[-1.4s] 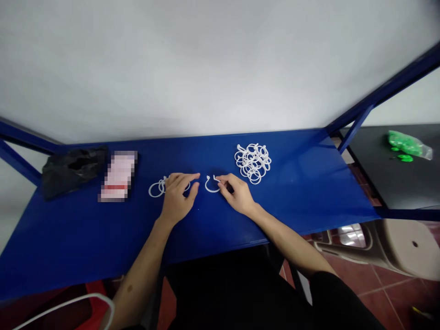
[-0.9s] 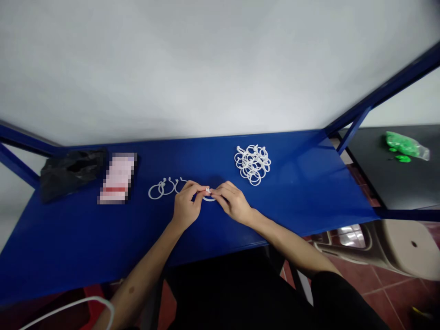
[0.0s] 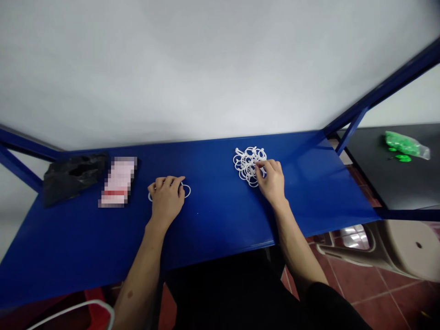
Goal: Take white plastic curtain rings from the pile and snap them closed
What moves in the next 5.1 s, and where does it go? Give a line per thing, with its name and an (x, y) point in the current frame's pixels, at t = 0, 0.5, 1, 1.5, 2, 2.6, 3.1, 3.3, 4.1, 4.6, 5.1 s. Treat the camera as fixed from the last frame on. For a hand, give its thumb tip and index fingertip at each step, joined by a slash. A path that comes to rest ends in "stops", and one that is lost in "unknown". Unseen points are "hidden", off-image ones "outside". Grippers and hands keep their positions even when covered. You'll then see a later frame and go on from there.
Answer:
white plastic curtain ring: (184, 191) (192, 188) (212, 191) (210, 197) (260, 171) (262, 169) hidden hidden hidden hidden hidden
white plastic curtain ring: (165, 189) (165, 189) (165, 189) (165, 189) (166, 186) (177, 186) (199, 192) (208, 194) (216, 192) (212, 196) (208, 198)
white plastic curtain ring: (153, 194) (153, 194) (153, 194) (153, 194) hidden hidden hidden (199, 199) (198, 192) (194, 191) (190, 190)
left hand: (182, 186)/(186, 178) (186, 182)/(188, 177) (207, 189)/(207, 182) (206, 192)/(211, 195) (167, 184)/(167, 174) (173, 180)/(174, 176) (195, 187)/(197, 183) (205, 192)/(208, 187) (205, 193)/(205, 180) (210, 192)/(211, 193) (207, 193)/(210, 189)
right hand: (258, 166)/(254, 164) (244, 174)/(241, 168) (219, 191)/(216, 184) (216, 200)/(210, 201) (256, 166)/(254, 164) (260, 166)/(258, 161) (213, 198)/(210, 187) (213, 198)/(209, 192) (220, 190)/(214, 188) (217, 194)/(214, 193) (215, 199)/(211, 201)

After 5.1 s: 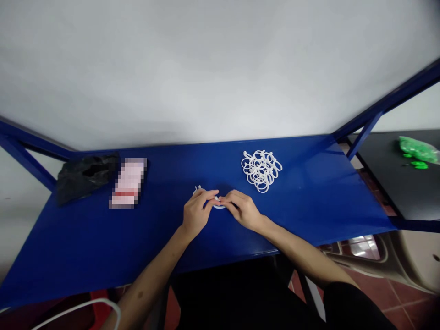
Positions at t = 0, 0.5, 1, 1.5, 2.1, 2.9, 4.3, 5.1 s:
white plastic curtain ring: (219, 203) (259, 179) hidden hidden hidden hidden hidden hidden
white plastic curtain ring: (199, 193) (197, 195) (203, 194) (218, 196) (219, 199) (276, 172) hidden hidden
left hand: (216, 196)/(219, 192) (206, 189)/(203, 180) (199, 189)/(199, 186) (216, 195)/(213, 190) (216, 195)/(217, 197) (211, 192)/(210, 184) (208, 190)/(210, 184) (208, 190)/(209, 184)
right hand: (224, 203)/(220, 205) (254, 175)/(250, 172) (269, 167)/(269, 163) (225, 199)/(221, 193) (224, 203)/(218, 203) (272, 165)/(272, 163) (251, 173)/(255, 159) (257, 173)/(263, 155)

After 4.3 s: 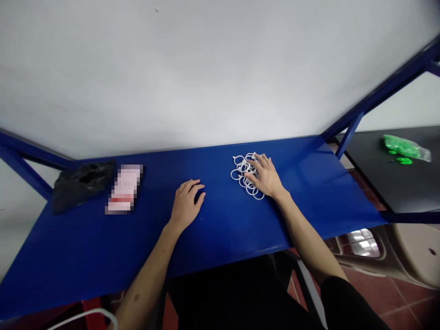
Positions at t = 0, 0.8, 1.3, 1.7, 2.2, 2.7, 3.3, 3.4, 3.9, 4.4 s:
white plastic curtain ring: (239, 161) (239, 161) (239, 161) (239, 161) (239, 161) (239, 161) (239, 161) (239, 161) (235, 164) (222, 175)
right hand: (244, 174)/(248, 161) (250, 174)/(256, 157) (244, 179)/(248, 158) (250, 174)/(255, 157) (243, 180)/(244, 162) (242, 178)/(247, 171) (236, 185)/(237, 178) (237, 183)/(237, 180) (239, 167)/(237, 168) (225, 177)/(226, 177)

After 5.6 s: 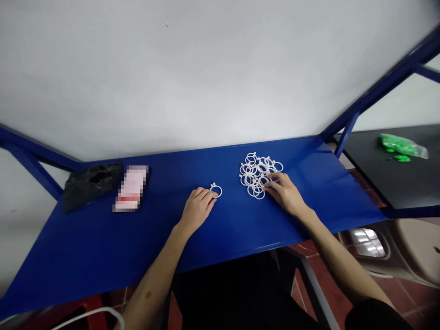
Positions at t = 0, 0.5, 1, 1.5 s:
white plastic curtain ring: (272, 180) (220, 190) stops
left hand: (214, 198)/(217, 197) (214, 197)/(211, 184) (213, 197)/(215, 196) (213, 198)/(216, 195)
right hand: (266, 188)/(263, 186) (221, 198)/(222, 196) (216, 199)/(216, 195) (217, 198)/(218, 196)

